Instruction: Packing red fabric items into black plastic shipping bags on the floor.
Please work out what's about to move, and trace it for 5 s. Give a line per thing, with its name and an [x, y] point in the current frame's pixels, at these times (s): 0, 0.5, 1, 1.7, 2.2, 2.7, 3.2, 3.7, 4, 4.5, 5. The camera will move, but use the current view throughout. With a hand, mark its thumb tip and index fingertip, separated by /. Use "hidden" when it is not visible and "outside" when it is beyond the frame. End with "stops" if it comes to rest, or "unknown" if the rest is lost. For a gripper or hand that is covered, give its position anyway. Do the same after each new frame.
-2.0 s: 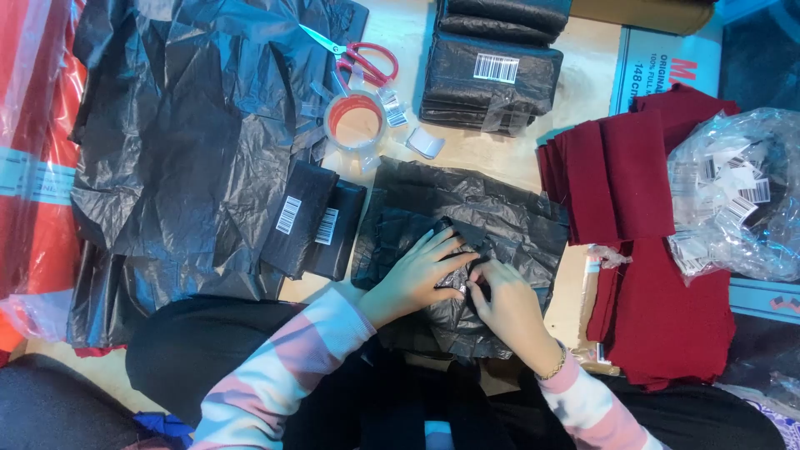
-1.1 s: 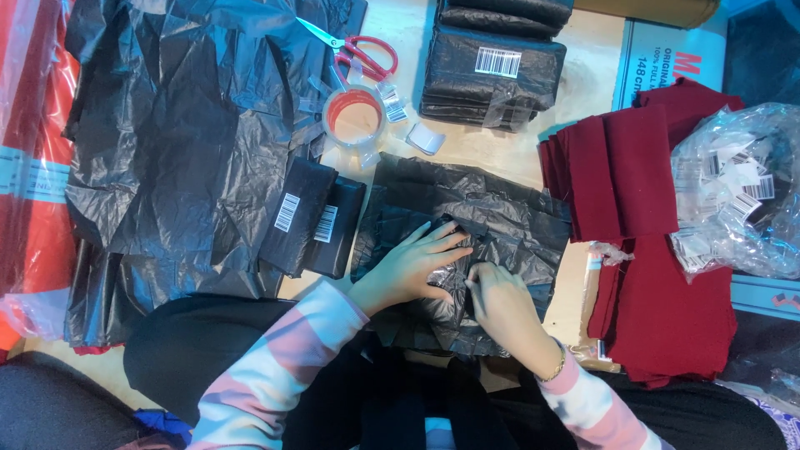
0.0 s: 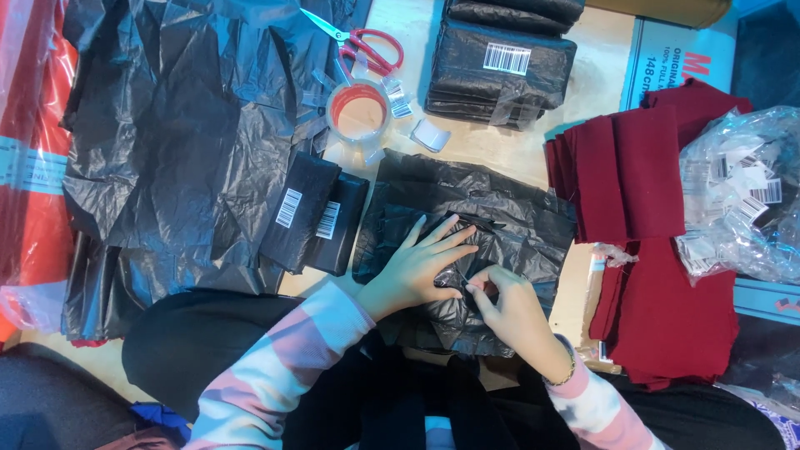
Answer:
left hand: [458, 296]/[473, 250] [469, 289]/[478, 245] [467, 288]/[479, 243] [469, 286]/[477, 240] [463, 298]/[475, 252] [458, 299]/[465, 257] [456, 298]/[469, 255] [459, 297]/[468, 258] [460, 300]/[472, 256] [462, 298]/[475, 229] [461, 300]/[469, 218]
right hand: [472, 288]/[474, 289] [481, 282]/[478, 283] [482, 283]/[479, 281] [484, 273]/[478, 255] [485, 282]/[460, 283] [480, 278]/[455, 284] [473, 277]/[453, 279] [481, 279]/[454, 279] [480, 279]/[457, 286] [471, 274]/[463, 279] [472, 292]/[449, 281]

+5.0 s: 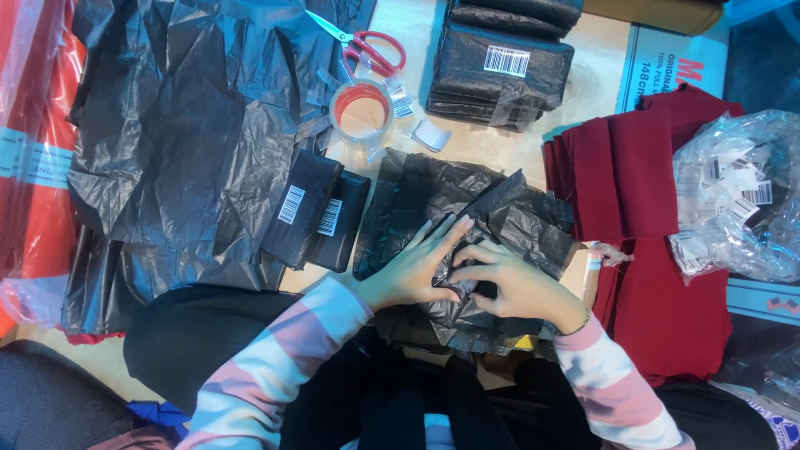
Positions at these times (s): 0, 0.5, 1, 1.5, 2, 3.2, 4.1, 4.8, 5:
piece of clear tape: hidden hidden hidden hidden hidden [456, 272] [464, 275] [479, 283] [493, 288]
left hand: [461, 300]/[469, 219] [462, 301]/[468, 217] [462, 298]/[468, 218] [460, 302]/[467, 217] [444, 302]/[454, 213] [440, 298]/[463, 232] [446, 297]/[464, 229] [459, 279]/[479, 251] [460, 279]/[478, 252]
right hand: [471, 292]/[449, 280] [467, 286]/[459, 290] [464, 279]/[467, 283] [464, 297]/[458, 277] [447, 289]/[455, 273] [449, 271]/[453, 272] [481, 270]/[478, 279] [496, 282]/[499, 287] [506, 287]/[514, 291]

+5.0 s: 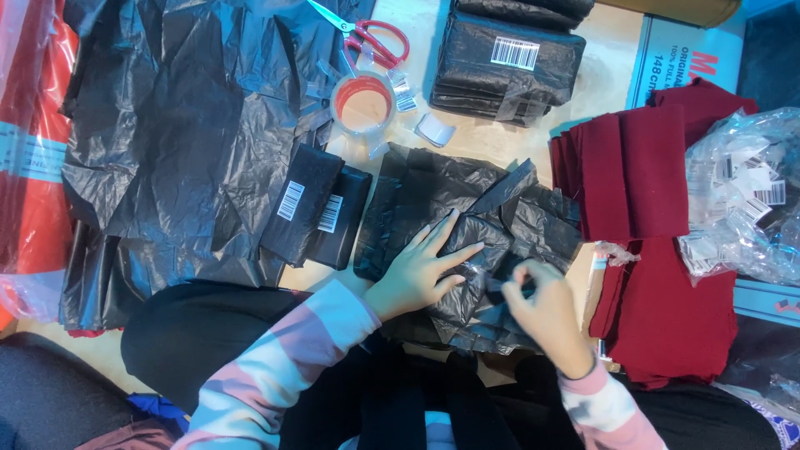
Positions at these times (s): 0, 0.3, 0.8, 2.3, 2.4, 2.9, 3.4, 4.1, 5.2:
piece of clear tape: [496, 285] [518, 259] [482, 285] [487, 104] stops
left hand: [463, 275]/[482, 248] [465, 268]/[480, 241] [476, 267]/[478, 267] [452, 175]/[474, 146] [453, 152]/[480, 121] [460, 112]/[495, 88] [467, 113]/[493, 90] [469, 235]/[501, 220] [464, 286]/[488, 253]
right hand: [510, 284]/[517, 288] [540, 262]/[539, 264] [488, 284]/[499, 283] [502, 106]/[494, 102] [506, 101]/[500, 100] [505, 100]/[500, 105] [512, 102]/[501, 111] [487, 279]/[493, 274] [493, 295]/[483, 275]

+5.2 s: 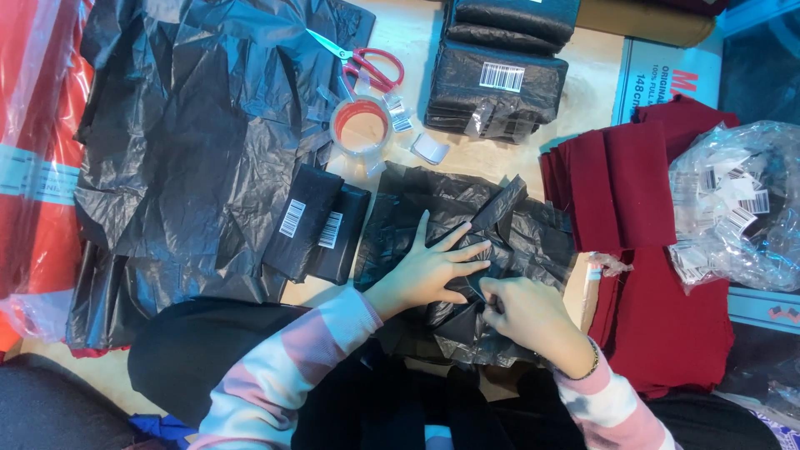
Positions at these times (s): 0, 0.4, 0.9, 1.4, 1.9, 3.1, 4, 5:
piece of clear tape: [480, 290] [479, 291] [487, 239] [474, 200] [451, 111] stops
left hand: [463, 298]/[485, 265] [462, 303]/[486, 267] [468, 310]/[490, 256] [473, 194]/[457, 173] [442, 102]/[412, 55] [444, 95]/[406, 37] [447, 132]/[404, 90] [446, 268]/[470, 230]
right hand: [491, 306]/[480, 287] [494, 314]/[490, 305] [513, 256]/[503, 250] [494, 237]/[486, 211] [489, 248]/[481, 218] [484, 114]/[464, 92] [461, 131]/[456, 88] [501, 283]/[485, 269]

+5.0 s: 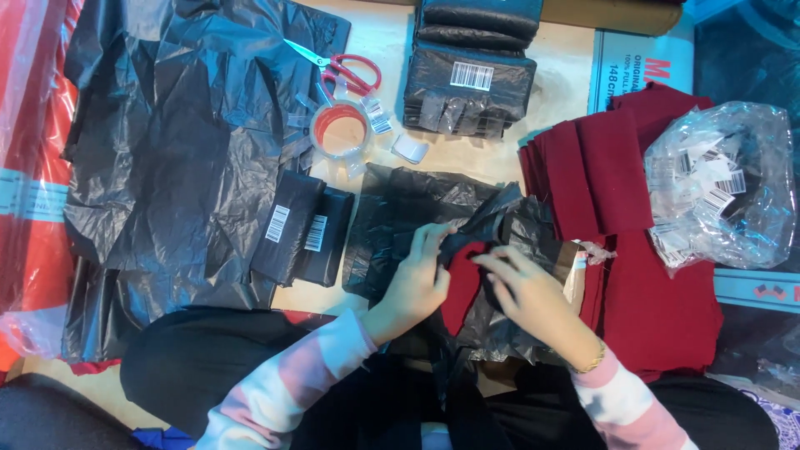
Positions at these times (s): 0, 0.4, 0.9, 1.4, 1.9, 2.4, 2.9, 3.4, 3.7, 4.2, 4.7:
black plastic wrapping sheet: [472, 281] [467, 286] [474, 289] [477, 290] [475, 281] [474, 275] [488, 233] [498, 263] [522, 285] [492, 258] [468, 268]
folded red fabric: [461, 285] [468, 289] [474, 296] [482, 272] [665, 178] [625, 169] [636, 171] stops
left hand: [439, 264]/[460, 226] [414, 248]/[416, 252] [458, 285]/[448, 271] [463, 273]/[461, 260] [457, 289]/[459, 261] [454, 286]/[448, 238] [437, 272]/[433, 238] [425, 315]/[443, 296] [412, 249]/[423, 230] [411, 274]/[431, 207] [379, 280]/[435, 234]
right hand: [493, 277]/[477, 264] [502, 287]/[507, 282] [492, 281]/[512, 283] [488, 302]/[500, 274] [659, 238]/[698, 170] [592, 169]/[652, 136] [509, 241]/[573, 176] [602, 221]/[586, 215] [569, 222]/[579, 223] [546, 248]/[589, 184] [524, 304]/[548, 216]

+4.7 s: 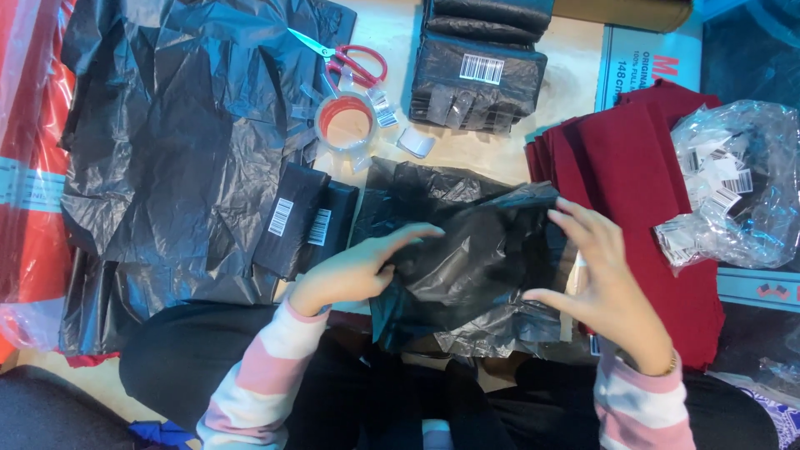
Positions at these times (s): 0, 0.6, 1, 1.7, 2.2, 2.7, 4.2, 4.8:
black plastic wrapping sheet: [469, 265] [473, 281] [464, 261] [476, 255] [466, 259] [466, 268] stops
black wrapped package with barcode: [291, 220] [291, 220] [291, 220] [291, 220] [291, 220] [291, 220] [290, 225] [282, 193]
left hand: [379, 277]/[436, 231] [384, 238]/[419, 235] [387, 226]/[401, 203] [387, 319]/[400, 243] [447, 284]/[442, 213] [411, 320]/[436, 237] [316, 235]/[319, 187] [290, 217]/[270, 161]
right hand: [525, 301]/[550, 212] [542, 244]/[536, 236] [527, 242]/[541, 214] [443, 307]/[453, 237] [446, 318]/[449, 245] [491, 296]/[490, 263] [476, 324]/[490, 253] [556, 306]/[551, 261]

